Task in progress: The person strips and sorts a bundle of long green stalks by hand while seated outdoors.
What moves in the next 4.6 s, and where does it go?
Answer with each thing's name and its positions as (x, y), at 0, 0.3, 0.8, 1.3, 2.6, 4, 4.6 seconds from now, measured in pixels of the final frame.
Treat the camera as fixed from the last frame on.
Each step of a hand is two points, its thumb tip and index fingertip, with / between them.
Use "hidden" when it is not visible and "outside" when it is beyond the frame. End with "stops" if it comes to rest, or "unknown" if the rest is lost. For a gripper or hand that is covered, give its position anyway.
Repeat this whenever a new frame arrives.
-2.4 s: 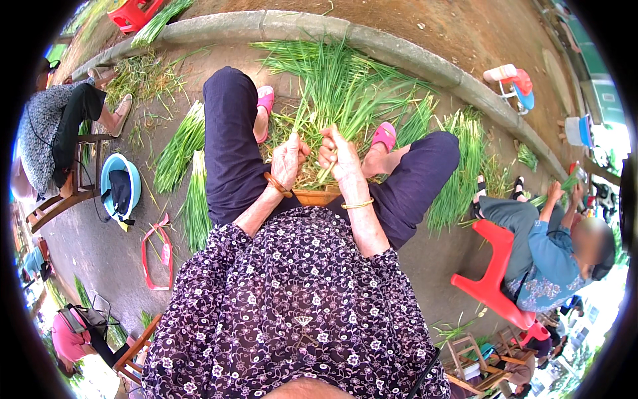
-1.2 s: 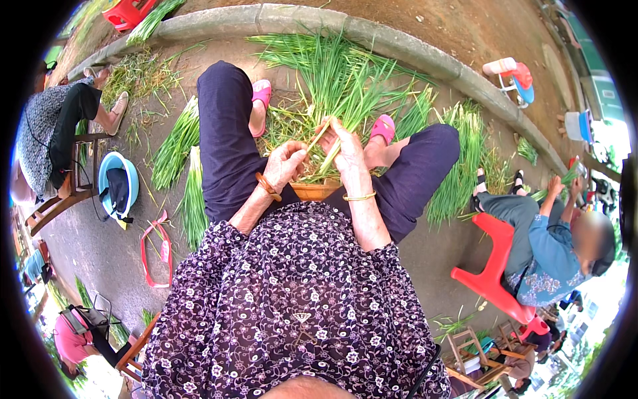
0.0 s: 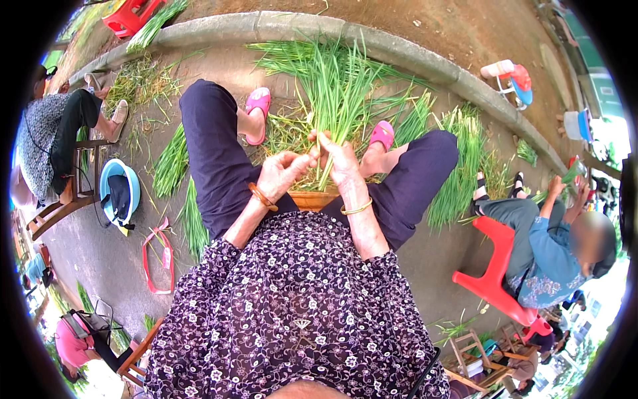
bunch of long green stalks: (341, 120) (336, 121) (333, 122) (318, 105) (365, 80) (369, 118) (376, 137)
left hand: (308, 160)/(305, 165) (313, 169)/(309, 173) (310, 175)/(307, 182) (318, 124)/(331, 124) (358, 107)/(347, 124) (338, 148)/(327, 159) (340, 158)/(337, 157)
right hand: (323, 134)/(314, 133) (321, 135)/(314, 132) (328, 130)/(316, 131) (311, 150)/(303, 161) (289, 172)/(297, 157) (456, 138)/(451, 128) (461, 138)/(456, 127)

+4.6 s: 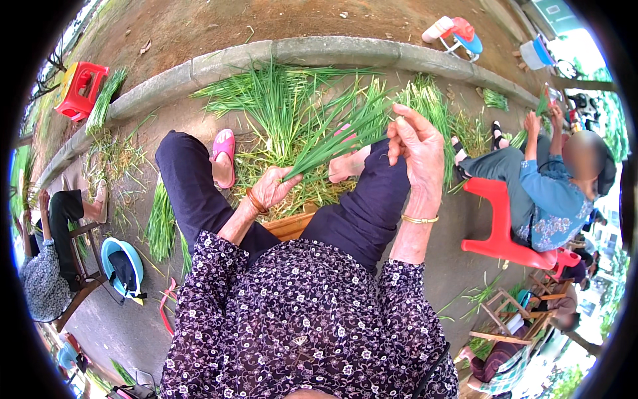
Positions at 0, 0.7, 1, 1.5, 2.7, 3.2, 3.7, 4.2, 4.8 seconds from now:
bunch of long green stalks: (329, 147) (339, 152) (336, 153) (338, 155) (339, 156) (306, 123) (312, 143) (312, 146) (298, 139)
left hand: (301, 178)/(299, 178) (301, 179)/(295, 182) (300, 178)/(296, 180) (299, 180)/(297, 179) (298, 178)/(295, 178) (289, 161)/(283, 173) (284, 152)/(285, 142) (282, 151)/(285, 143) (275, 149)/(277, 142)
right hand: (404, 121)/(396, 110) (427, 114)/(418, 105) (418, 119)/(410, 109) (417, 119)/(410, 114) (412, 121)/(408, 117) (428, 126)/(422, 123) (392, 141)/(385, 139) (400, 143)/(395, 137) (377, 172)/(369, 171)

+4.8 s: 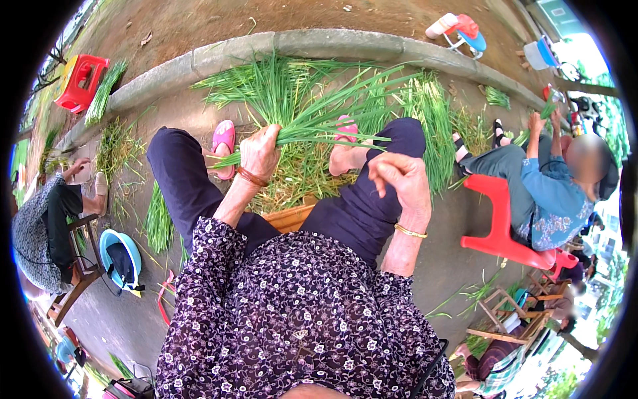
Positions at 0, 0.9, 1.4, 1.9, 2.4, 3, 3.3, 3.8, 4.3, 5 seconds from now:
bunch of long green stalks: (301, 130) (254, 136) (258, 136) (254, 132) (267, 139) (276, 143) (283, 141) (273, 134) (269, 132) (268, 131)
left hand: (278, 140)/(279, 132) (201, 87)/(215, 93) (202, 82)/(215, 89) (223, 80)/(240, 86) (260, 103)/(275, 96) (253, 110)/(287, 110) (290, 156)/(306, 148) (280, 141)/(288, 134) (277, 135)/(285, 129) (283, 146)/(287, 134)
right hand: (381, 164)/(373, 163) (355, 155)/(348, 146) (303, 181)/(307, 154) (300, 187)/(294, 206) (292, 207)/(284, 215) (296, 186)/(285, 192) (294, 186)/(285, 193) (290, 173)/(289, 170) (297, 167)/(290, 164) (298, 168)/(292, 170)

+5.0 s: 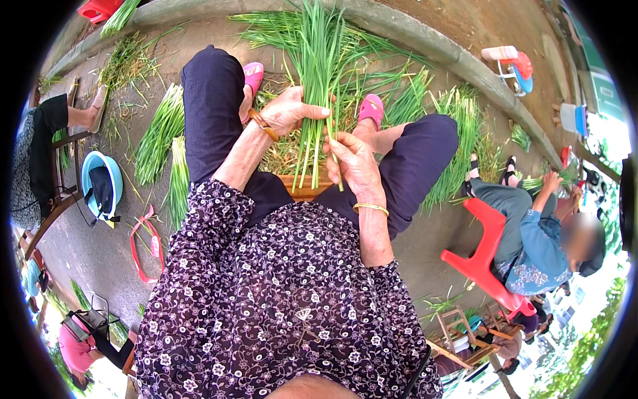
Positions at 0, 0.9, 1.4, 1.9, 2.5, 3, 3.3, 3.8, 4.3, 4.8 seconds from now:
bunch of long green stalks: (317, 90) (316, 90) (317, 91) (321, 94) (322, 93) (323, 92) (314, 90) (324, 101) (331, 104) (335, 109)
left hand: (330, 111)/(334, 100) (329, 102)/(333, 93) (328, 105)/(329, 96) (332, 108)/(335, 98) (330, 107)/(331, 97) (331, 113)/(331, 99) (327, 107)/(329, 96) (327, 99)/(332, 89) (334, 108)/(334, 91) (325, 121)/(332, 97)
right hand: (336, 139)/(328, 139) (350, 132)/(342, 130) (319, 143)/(323, 143) (336, 138)/(332, 132) (338, 143)/(330, 135) (336, 135)/(322, 134) (369, 128)/(356, 127) (331, 136)/(327, 133) (321, 140)/(325, 139) (331, 135)/(326, 134)

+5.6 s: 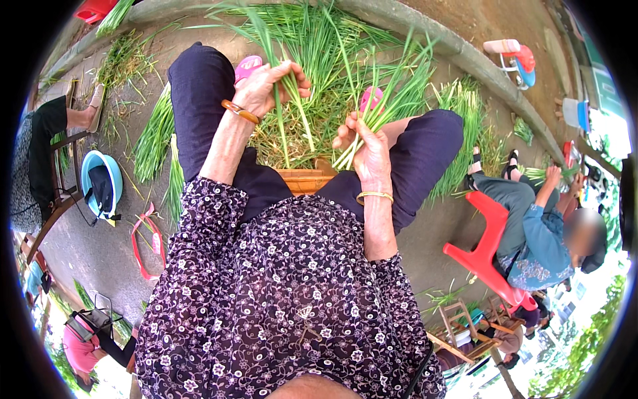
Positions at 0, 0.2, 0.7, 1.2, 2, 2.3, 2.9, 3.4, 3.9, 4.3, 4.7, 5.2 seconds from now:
bunch of long green stalks: (374, 115) (368, 115) (346, 104) (351, 105) (352, 102) (359, 108) (384, 115) (353, 112) (342, 104) (336, 107) stops
left hand: (288, 61)/(298, 67) (305, 72)/(313, 83) (323, 90)/(333, 97) (318, 88)/(324, 98) (324, 101)/(322, 105) (318, 96)/(319, 99) (305, 83)/(308, 85) (319, 98)/(323, 98) (324, 103)/(324, 106) (326, 105)/(322, 103) (325, 97)/(326, 103) (306, 74)/(323, 87)
right hand: (361, 119)/(354, 114) (354, 122)/(350, 120) (325, 129)/(326, 126) (333, 127)/(332, 123) (344, 123)/(335, 124) (353, 123)/(346, 129) (378, 118)/(359, 113) (344, 121)/(327, 126) (327, 130)/(325, 132) (324, 128)/(313, 130) (323, 128)/(312, 130) (321, 129)/(320, 131)

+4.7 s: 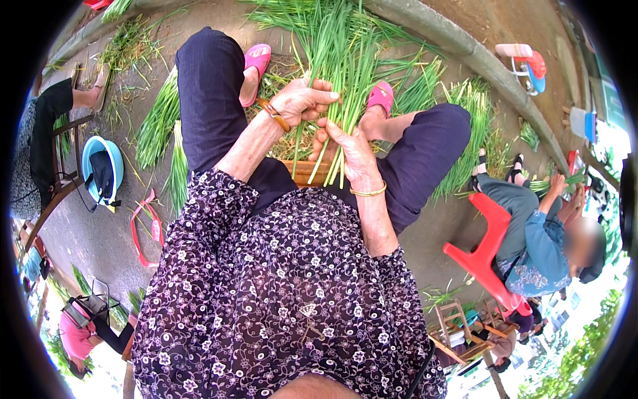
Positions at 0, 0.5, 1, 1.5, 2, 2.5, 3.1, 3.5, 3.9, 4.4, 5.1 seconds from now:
bunch of long green stalks: (345, 100) (349, 100) (347, 97) (350, 91) (343, 98) (336, 97) (320, 81) stops
left hand: (336, 89)/(336, 95) (318, 64)/(334, 78) (328, 73)/(338, 80) (331, 92)/(337, 94) (336, 100)/(333, 105) (347, 111)/(347, 119) (333, 84)/(339, 86) (335, 90)/(344, 88) (335, 91)/(345, 87) (338, 92)/(345, 90) (338, 90)/(343, 94)
right hand: (333, 120)/(321, 122) (331, 121)/(329, 123) (323, 127)/(325, 121) (327, 126)/(326, 120) (332, 120)/(326, 123) (327, 125)/(318, 128) (342, 117)/(331, 118) (334, 126)/(331, 120) (340, 124)/(337, 120) (337, 124)/(332, 120) (375, 113)/(362, 113)

